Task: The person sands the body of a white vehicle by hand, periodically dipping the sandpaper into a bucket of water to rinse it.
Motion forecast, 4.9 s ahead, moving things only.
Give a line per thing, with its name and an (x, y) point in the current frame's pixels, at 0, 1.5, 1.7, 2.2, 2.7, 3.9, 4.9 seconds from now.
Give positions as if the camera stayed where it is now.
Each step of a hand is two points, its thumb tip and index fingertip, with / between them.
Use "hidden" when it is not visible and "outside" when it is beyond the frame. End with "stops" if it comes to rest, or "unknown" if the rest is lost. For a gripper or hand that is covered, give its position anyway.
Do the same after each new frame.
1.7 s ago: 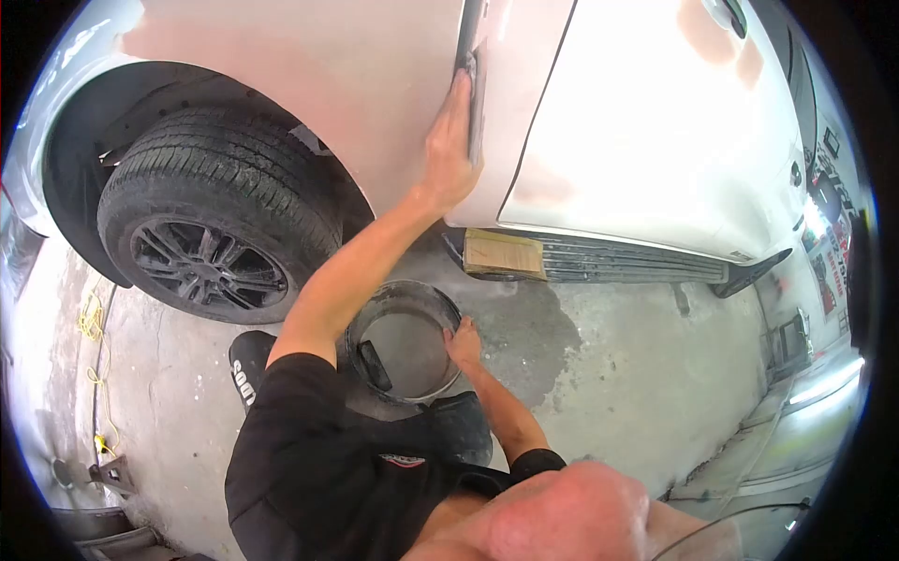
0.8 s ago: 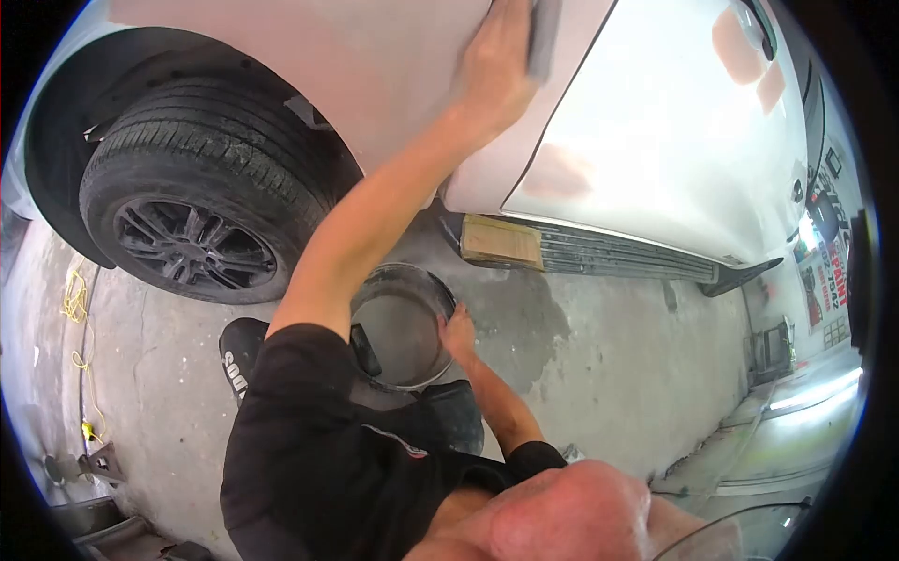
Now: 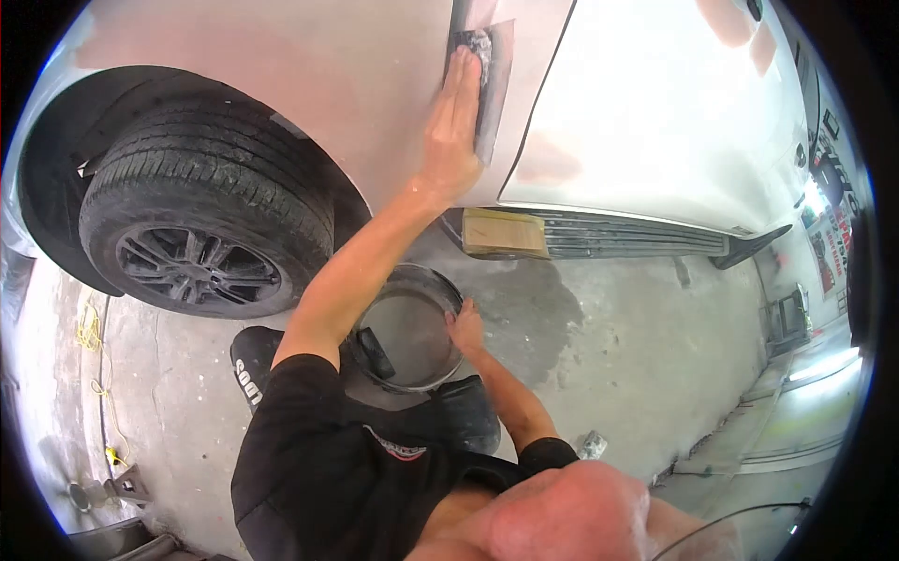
sandpaper with dark sanding pad: (490, 84) outside outside outside outside (445, 95) (391, 307)
left hand: (477, 101)/(474, 47) outside outside outside outside (460, 98)/(450, 108) (385, 318)/(388, 303)
right hand: (446, 313)/(464, 302) (447, 313)/(466, 299) (448, 314)/(466, 301) (447, 314)/(465, 303) (448, 315)/(465, 303) (451, 312)/(465, 301) (436, 327)/(432, 313)

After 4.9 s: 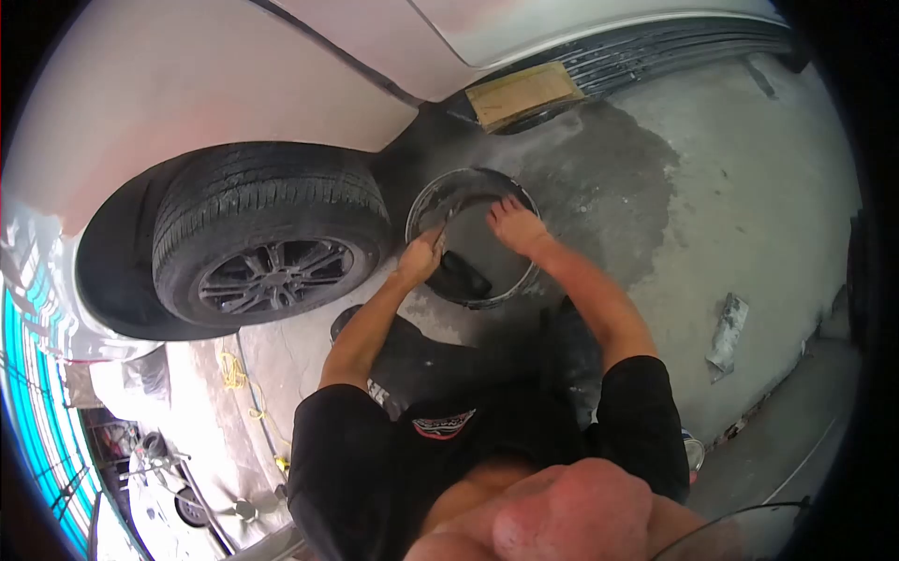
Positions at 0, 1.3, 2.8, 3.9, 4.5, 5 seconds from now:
sandpaper with dark sanding pad: (445, 224) (442, 217) (440, 210) (517, 186) outside outside
left hand: (443, 238)/(442, 222) (442, 232)/(441, 211) (437, 218)/(439, 216) (466, 246)/(458, 193) (444, 237)/(442, 218) (447, 235)/(445, 220)
right hand: (502, 226)/(492, 212) outside (364, 59)/(322, 38) (518, 174)/(517, 177) outside/(192, 7) outside

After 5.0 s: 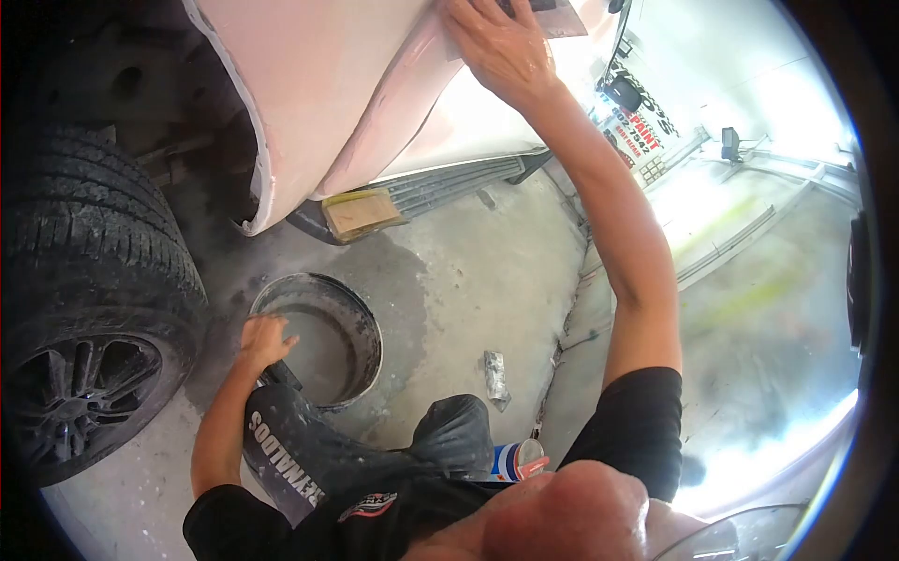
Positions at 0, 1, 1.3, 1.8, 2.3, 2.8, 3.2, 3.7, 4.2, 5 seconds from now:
sandpaper with dark sanding pad: (527, 14) (531, 20) (532, 22) (552, 7) outside (566, 0) (563, 6) hidden hidden hidden
left hand: (296, 341)/(284, 326) (400, 345)/(389, 331) (400, 340)/(391, 326) (390, 337)/(383, 322) (385, 335)/(379, 318) (348, 249)/(315, 229) (304, 225)/(292, 213) stops
right hand: (451, 28)/(450, 2) outside (461, 29)/(446, 4) outside outside outside outside outside outside outside

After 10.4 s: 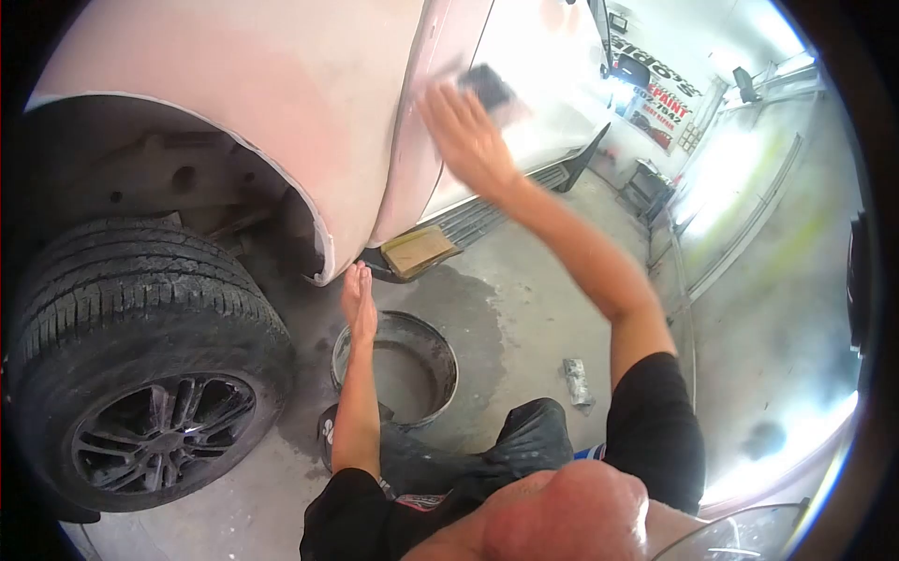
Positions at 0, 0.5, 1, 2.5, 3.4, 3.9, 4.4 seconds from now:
sandpaper with dark sanding pad: (482, 95) (409, 345) (409, 347) hidden (469, 136) (482, 87) (494, 43)
left hand: (363, 271)/(353, 263) (476, 129)/(461, 79) outside (368, 346)/(360, 342) (361, 343)/(357, 340) stops
right hand: (445, 134)/(422, 100) (418, 356)/(409, 342) (416, 353)/(409, 343) (382, 395)/(382, 393) (452, 164)/(419, 145) (446, 29)/(440, 19) (440, 52)/(437, 40)

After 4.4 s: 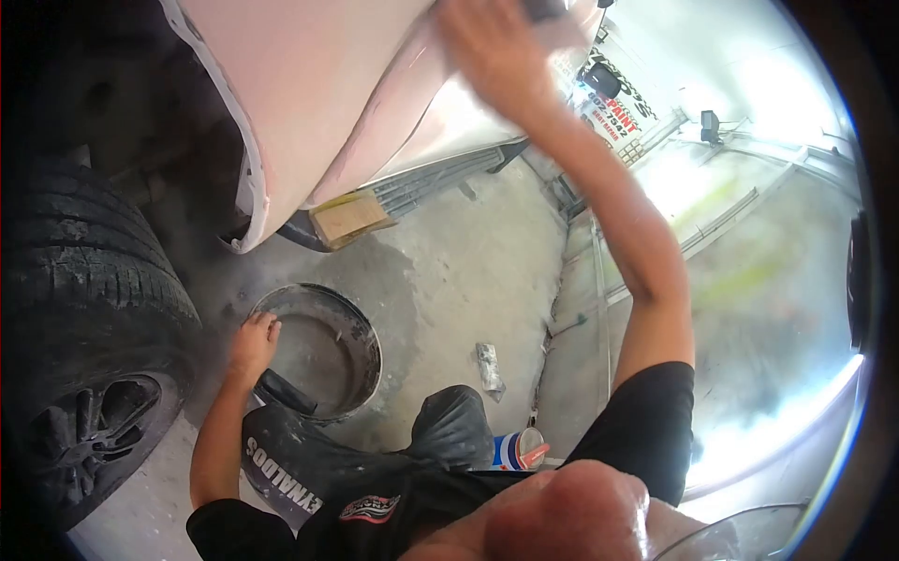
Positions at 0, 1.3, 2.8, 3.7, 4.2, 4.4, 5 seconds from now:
sandpaper with dark sanding pad: (541, 17) (494, 22) hidden hidden (533, 239) (548, 396) (488, 507)
left hand: (277, 325)/(273, 320) (279, 338)/(272, 331) (268, 339)/(266, 338) unknown
right hand: (473, 2)/outside (459, 8)/outside outside unknown

